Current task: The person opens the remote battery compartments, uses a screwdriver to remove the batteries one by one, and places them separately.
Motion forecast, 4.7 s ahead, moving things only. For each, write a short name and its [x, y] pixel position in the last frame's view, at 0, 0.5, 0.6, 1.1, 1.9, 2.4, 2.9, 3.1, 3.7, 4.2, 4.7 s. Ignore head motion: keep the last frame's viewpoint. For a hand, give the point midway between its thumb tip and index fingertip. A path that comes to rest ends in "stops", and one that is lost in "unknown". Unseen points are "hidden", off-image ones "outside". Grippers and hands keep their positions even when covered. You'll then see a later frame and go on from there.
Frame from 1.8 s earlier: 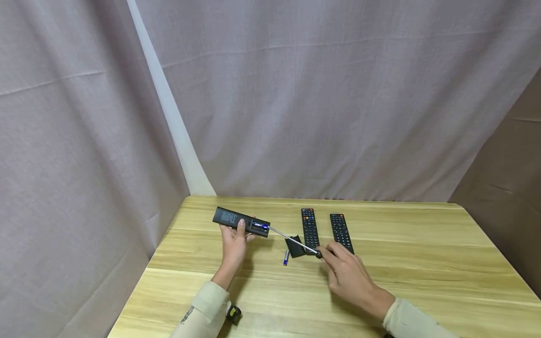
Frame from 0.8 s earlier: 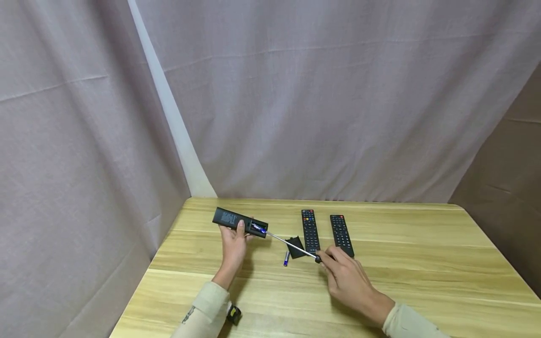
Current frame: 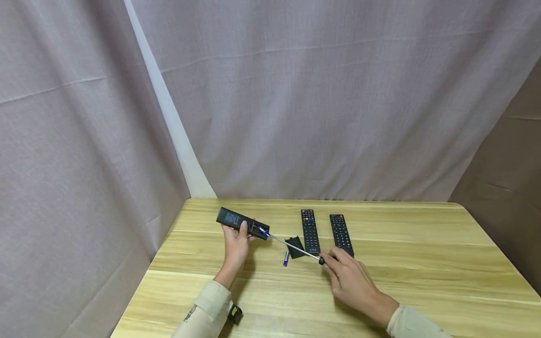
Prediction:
black remote with gray back label: [243, 223] [243, 224] [243, 224] [242, 225] [246, 226] [252, 233] [253, 236] [253, 236] [255, 236] stops
screwdriver with black and yellow handle: [317, 258] [323, 259] [324, 259] [329, 257] [329, 256] [330, 256] stops
blue and white battery: [264, 232] [270, 235] [271, 236] [285, 260] stops
left hand: [248, 217] [247, 217] [247, 217] [247, 218] [253, 220] [261, 226] [262, 228] [262, 227] [264, 227] [268, 233] [267, 234]
right hand: [331, 258] [337, 258] [337, 258] [342, 257] [342, 256] [343, 256] [344, 256] stops

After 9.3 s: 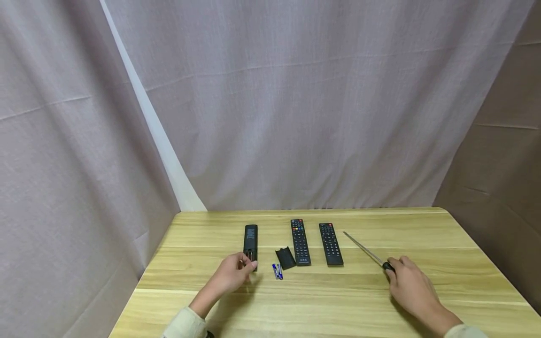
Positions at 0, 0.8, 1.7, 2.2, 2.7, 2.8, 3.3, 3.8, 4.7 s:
screwdriver with black and yellow handle: [382, 264] [384, 264] [395, 251] [408, 248] [408, 248] [400, 239] stops
left hand: [264, 264] [266, 265] [269, 265] [266, 263] [264, 262] [264, 261] [265, 260] [277, 260] [312, 232]
right hand: [394, 264] [395, 274] [406, 253] [418, 249] [417, 253] [417, 252] [389, 241] [388, 247] [384, 247]

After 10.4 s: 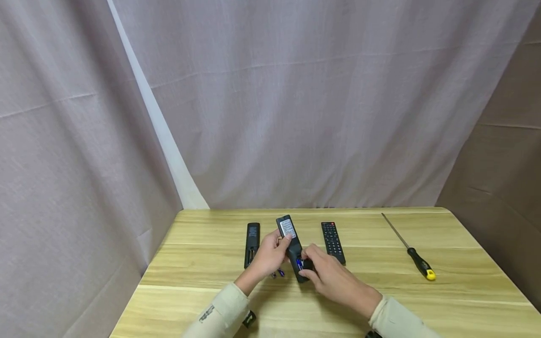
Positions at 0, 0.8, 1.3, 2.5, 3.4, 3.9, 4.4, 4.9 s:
black remote with colored buttons and white back label: [293, 248] [288, 247] [287, 248] stops
black battery cover: [307, 265] [308, 268] [309, 268] [319, 279] stops
left hand: [301, 234] [296, 232] [295, 233] stops
right hand: [310, 264] [312, 266] [312, 267] [326, 278] [328, 285] [330, 288] [331, 287] [331, 283]

